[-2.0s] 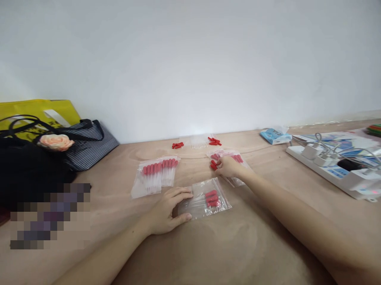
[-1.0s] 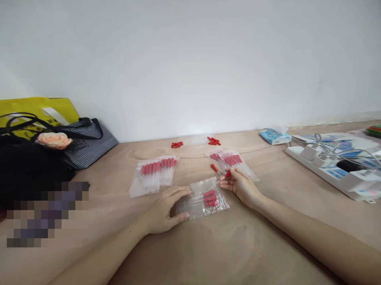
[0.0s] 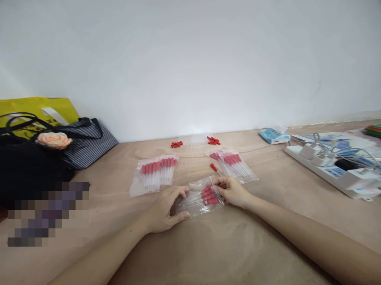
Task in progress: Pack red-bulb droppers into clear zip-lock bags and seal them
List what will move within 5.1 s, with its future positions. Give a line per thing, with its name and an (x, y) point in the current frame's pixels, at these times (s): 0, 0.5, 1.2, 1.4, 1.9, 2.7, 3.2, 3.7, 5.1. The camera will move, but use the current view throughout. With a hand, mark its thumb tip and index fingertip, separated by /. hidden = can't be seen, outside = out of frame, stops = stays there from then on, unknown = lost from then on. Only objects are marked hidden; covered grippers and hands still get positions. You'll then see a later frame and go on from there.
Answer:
red-bulb dropper: (217, 171) (216, 169) (233, 171) (232, 170) (215, 177) (201, 189) hidden hidden hidden
clear zip-lock bag of droppers: (200, 197) (201, 197) (202, 197) (202, 197) (202, 197) (200, 197) (202, 197) (205, 180) (201, 169)
left hand: (187, 213)/(185, 202) (187, 213)/(184, 204) (188, 214)/(192, 196) (188, 214)/(193, 196) (188, 214)/(193, 193) (187, 212)/(192, 192) (186, 213)/(192, 193) (182, 192)/(184, 187) (191, 181)/(196, 177)
right hand: (209, 190)/(209, 190) (216, 170)/(215, 168) (235, 163)/(239, 161) (235, 164)/(239, 161) (218, 176)/(222, 174) (210, 182)/(210, 183) (212, 177)/(212, 174) (225, 182)/(224, 174) (216, 174)/(212, 176)

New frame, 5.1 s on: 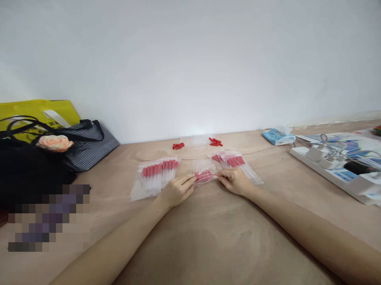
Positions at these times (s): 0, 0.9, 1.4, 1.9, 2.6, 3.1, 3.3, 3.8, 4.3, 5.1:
clear zip-lock bag of droppers: (244, 169) (244, 169) (244, 169) (244, 169) (240, 170) (242, 172) (243, 174) (242, 170) (215, 159) (202, 175)
left hand: (193, 185)/(198, 180) (194, 185)/(198, 183) (194, 184)/(197, 185) (191, 185)/(194, 186) (200, 183)/(203, 172) (199, 175)/(200, 169) (200, 176)/(201, 170) (198, 175)/(202, 171) (198, 173)/(196, 159) (193, 189)/(197, 188)
right hand: (219, 177)/(215, 179) (201, 184)/(202, 183) (204, 182)/(206, 184) (217, 178)/(218, 180) (238, 155)/(241, 159) (234, 155)/(238, 159) (232, 157)/(236, 159) (239, 147)/(243, 150) (226, 154)/(227, 157) (217, 188)/(211, 188)

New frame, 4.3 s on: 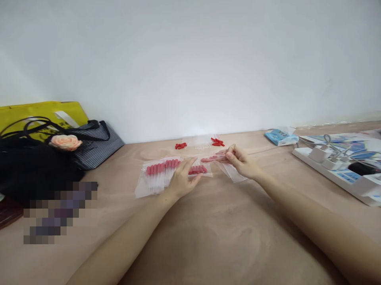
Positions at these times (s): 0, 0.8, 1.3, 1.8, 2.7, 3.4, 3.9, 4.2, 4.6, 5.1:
clear zip-lock bag of droppers: (217, 158) (203, 173) (204, 173) (202, 172) (202, 169) (208, 161) stops
clear zip-lock bag of droppers: (236, 170) (236, 170) (236, 170) (236, 170) (236, 170) (235, 165) (235, 161) (219, 160) (204, 165) (206, 172)
left hand: (200, 172)/(198, 158) (195, 187)/(199, 187) (197, 186)/(200, 187) (198, 186)/(199, 188) (192, 182)/(196, 182) (199, 169)/(204, 171) (204, 166)/(207, 164) (210, 159)/(209, 154) (196, 162)/(199, 157) (197, 185)/(202, 182)
right hand: (227, 153)/(229, 157) (218, 187)/(213, 187) (217, 181)/(214, 182) (202, 187)/(204, 188) (219, 177)/(225, 178) (232, 155)/(237, 157) (238, 142)/(242, 146) (223, 139)/(226, 144) (216, 161)/(217, 160) (220, 182)/(221, 184)

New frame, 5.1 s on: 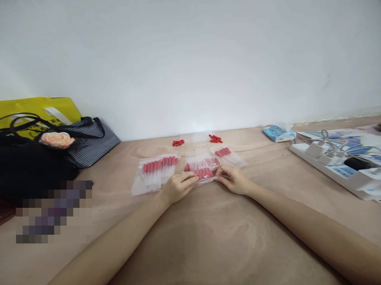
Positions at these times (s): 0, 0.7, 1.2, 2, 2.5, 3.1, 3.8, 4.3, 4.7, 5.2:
clear zip-lock bag of droppers: (203, 169) (202, 167) (202, 167) (203, 165) (212, 157) (220, 158) stops
clear zip-lock bag of droppers: (230, 158) (230, 158) (230, 158) (230, 158) (230, 158) (235, 157) (243, 151) (210, 153) (193, 150) (196, 168)
left hand: (194, 182)/(200, 179) (196, 183)/(198, 185) (194, 183)/(200, 184) (191, 178)/(195, 180) (192, 176)/(194, 168) (199, 170)/(202, 166) (209, 171)/(212, 169) (205, 148)/(203, 146) (195, 152)/(196, 149) (201, 181)/(204, 182)
right hand: (217, 179)/(218, 180) (207, 183)/(206, 183) (202, 182)/(205, 185) (215, 177)/(216, 174) (227, 160)/(228, 162) (226, 151)/(232, 153) (243, 137)/(247, 141) (219, 135)/(223, 141) (206, 153)/(201, 149) (214, 178)/(207, 175)

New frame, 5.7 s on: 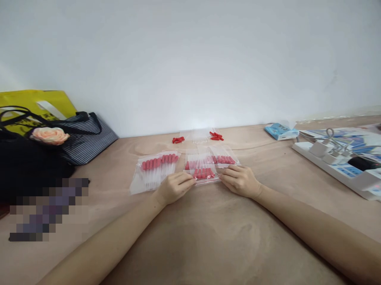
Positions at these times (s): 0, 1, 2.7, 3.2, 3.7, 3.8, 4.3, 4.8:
clear zip-lock bag of droppers: (202, 169) (202, 167) (234, 155) (233, 157) (240, 158) stops
clear zip-lock bag of droppers: (151, 173) (151, 173) (151, 173) (148, 173) (145, 172) (145, 172) (186, 142) (201, 164)
left hand: (193, 183)/(198, 183) (195, 181)/(200, 183) (190, 178)/(191, 178) unknown
right hand: (222, 177)/(222, 181) (202, 184)/(202, 185) (240, 155)/(237, 153) (245, 165)/(243, 164) (241, 160)/(242, 160) (242, 158)/(242, 158) (200, 148)/(202, 134) (214, 171)/(209, 168)

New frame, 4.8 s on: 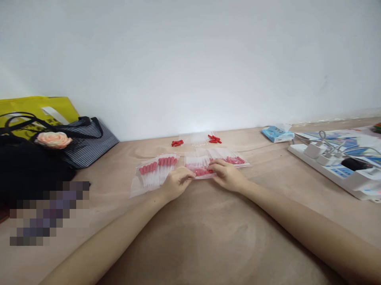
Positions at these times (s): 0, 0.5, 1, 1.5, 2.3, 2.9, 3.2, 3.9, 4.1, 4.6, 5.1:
clear zip-lock bag of droppers: (199, 166) (202, 171) (200, 170) (199, 170) (202, 170) (194, 163) (194, 160) (194, 160) (194, 160) hidden hidden
clear zip-lock bag of droppers: (146, 178) (146, 178) (146, 178) (146, 178) (146, 178) (146, 178) (146, 178) (144, 181) (137, 177) (200, 160) (200, 167)
left hand: (192, 175)/(194, 177) (191, 186)/(195, 188) (191, 184)/(192, 186) (194, 186)/(191, 188) (191, 185)/(190, 188) (190, 170)/(192, 171) (178, 160)/(179, 160) (147, 167)/(139, 162) (137, 159)/(134, 159) (195, 161)/(192, 170) (198, 176)/(201, 178)
right hand: (212, 173)/(207, 170) (217, 182)/(218, 186) (203, 182)/(203, 183) (198, 184)/(201, 188) (215, 179)/(221, 180) (212, 182)/(219, 184) (211, 184)/(217, 186) (211, 185)/(216, 186) (212, 183)/(215, 184) (216, 177)/(220, 179) (217, 174)/(218, 177)

